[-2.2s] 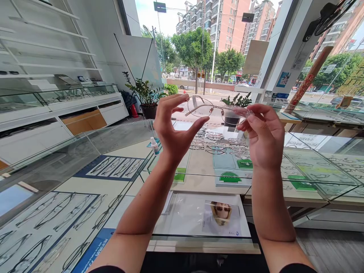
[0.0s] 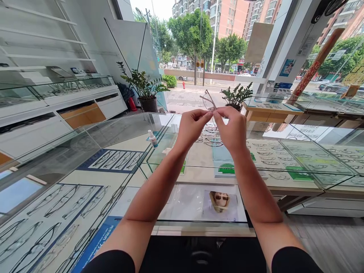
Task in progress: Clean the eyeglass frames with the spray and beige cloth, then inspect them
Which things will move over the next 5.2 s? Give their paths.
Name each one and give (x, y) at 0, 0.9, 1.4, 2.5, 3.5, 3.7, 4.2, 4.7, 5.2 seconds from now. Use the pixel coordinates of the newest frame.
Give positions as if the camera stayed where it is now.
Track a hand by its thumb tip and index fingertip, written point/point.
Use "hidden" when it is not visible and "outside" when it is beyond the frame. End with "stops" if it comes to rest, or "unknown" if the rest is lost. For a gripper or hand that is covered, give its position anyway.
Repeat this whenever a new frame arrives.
thin pink metal-framed eyeglasses: (212, 107) (213, 123) hidden hidden hidden hidden hidden hidden hidden
black-framed eyeglasses: hidden hidden hidden hidden (205, 131) (203, 137) (206, 143) (207, 143) (204, 141)
left hand: (216, 113)/(212, 118) (212, 125)/(210, 127) (209, 128)/(209, 128) (212, 131)/(212, 130) (207, 130)/(203, 133) (205, 137)/(201, 140) (208, 143)/(204, 146) (208, 142)/(205, 145) (205, 142)/(202, 145)
right hand: (215, 113)/(210, 116) (252, 136)/(250, 138) (259, 147)/(259, 146) (258, 146)/(262, 145) (260, 142)/(257, 141) (227, 136)/(226, 143) (206, 148)/(208, 149) (207, 147)/(210, 150) (221, 139)/(224, 138)

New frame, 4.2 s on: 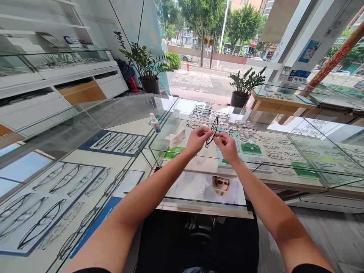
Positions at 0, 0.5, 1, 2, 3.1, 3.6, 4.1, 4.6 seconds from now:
black-framed eyeglasses: (213, 132) (215, 131) (210, 129) (214, 134) (213, 134) (218, 133) (223, 129) (224, 129)
left hand: (216, 131)/(210, 135) (216, 131)/(212, 134) (212, 130)/(208, 133) (220, 136)/(213, 139) (219, 137)/(210, 139) (216, 134)/(212, 134) (161, 114)/(160, 115) (162, 123)/(156, 118)
right hand: (213, 137)/(214, 139) (214, 136)/(216, 139) (230, 128)/(233, 127) (224, 135)/(230, 126) (210, 142)/(210, 137) (213, 138)/(211, 135) (221, 133)/(216, 134) (222, 133)/(217, 134)

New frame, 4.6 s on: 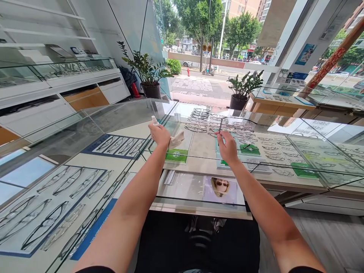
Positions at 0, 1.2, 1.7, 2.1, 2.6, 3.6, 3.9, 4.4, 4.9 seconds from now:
black-framed eyeglasses: (221, 130) (213, 137) (212, 136) (218, 132) (216, 132) (216, 132) (216, 132) (218, 131) (222, 130)
small spray bottle: (155, 124) (197, 133) (199, 135) (204, 141) (159, 120) (162, 124) stops
beige cleaning cloth: (177, 140) (177, 140) (177, 140) (177, 140) (177, 140) (177, 140) (180, 138) (185, 134) (207, 142)
left hand: (161, 126)/(156, 122) (201, 124)/(198, 141) (203, 126)/(196, 141) (211, 135)/(202, 147) (164, 121)/(163, 119) (164, 119)/(153, 112) (184, 130)/(181, 126) (187, 119)/(186, 128) (205, 126)/(213, 130)
right hand: (218, 134)/(214, 136) (212, 137)/(208, 143) (213, 136)/(209, 142) (219, 131)/(215, 135) (220, 131)/(215, 135) (220, 131)/(215, 135) stops

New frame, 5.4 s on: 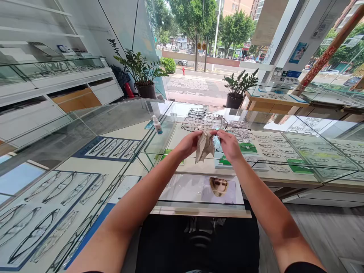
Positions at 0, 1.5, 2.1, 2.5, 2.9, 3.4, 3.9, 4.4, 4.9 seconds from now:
beige cleaning cloth: (205, 145) (206, 139) (213, 146) (212, 148) (213, 147) (213, 147) (213, 146) (213, 146) (209, 145)
left hand: (204, 132)/(206, 136) (205, 132)/(197, 133) (215, 140)/(206, 142) (214, 137)/(207, 133) (216, 141)/(216, 144) (218, 146)/(217, 145) (218, 146)/(216, 148) (220, 146)/(218, 142) (217, 140)/(212, 144)

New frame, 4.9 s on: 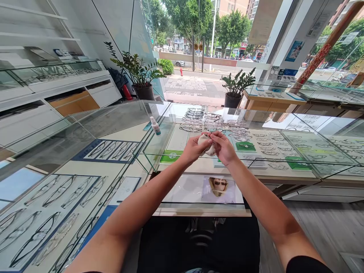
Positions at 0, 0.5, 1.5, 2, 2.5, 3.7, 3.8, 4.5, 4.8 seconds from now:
beige cleaning cloth: (206, 144) (211, 147) (209, 147) (213, 146) (210, 146) (206, 148) (206, 148) (201, 137) (200, 136)
left hand: (214, 139)/(210, 143) (212, 138)/(209, 147) (210, 134)/(209, 143) (215, 144)/(213, 146) (216, 143)/(212, 143) (213, 137)/(208, 144) (210, 135)/(206, 145) (191, 121)/(198, 130) (192, 122)/(200, 132)
right hand: (210, 135)/(212, 137) (214, 133)/(216, 136) (210, 135)/(213, 137) (214, 133)/(216, 135) (212, 134)/(213, 137) (211, 133)/(211, 136) (210, 134)/(210, 136) (217, 130)/(217, 133) (209, 136)/(210, 139)

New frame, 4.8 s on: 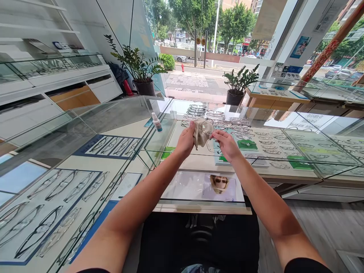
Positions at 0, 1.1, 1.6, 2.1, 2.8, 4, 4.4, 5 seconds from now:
black-framed eyeglasses: (210, 133) (207, 141) (209, 140) (209, 139) (208, 141) (209, 136) (213, 131) (217, 130)
left hand: (194, 118)/(202, 129) (211, 132)/(206, 132) (204, 126)/(203, 135) (211, 134)/(207, 130) (203, 128)/(203, 134) (197, 120)/(201, 125) unknown
right hand: (212, 133)/(212, 137) (206, 138)/(206, 142) (209, 138)/(209, 143) (211, 138)/(210, 140) (208, 137)/(207, 143) (211, 133)/(208, 138) (216, 129)/(214, 135) (219, 126)/(217, 131)

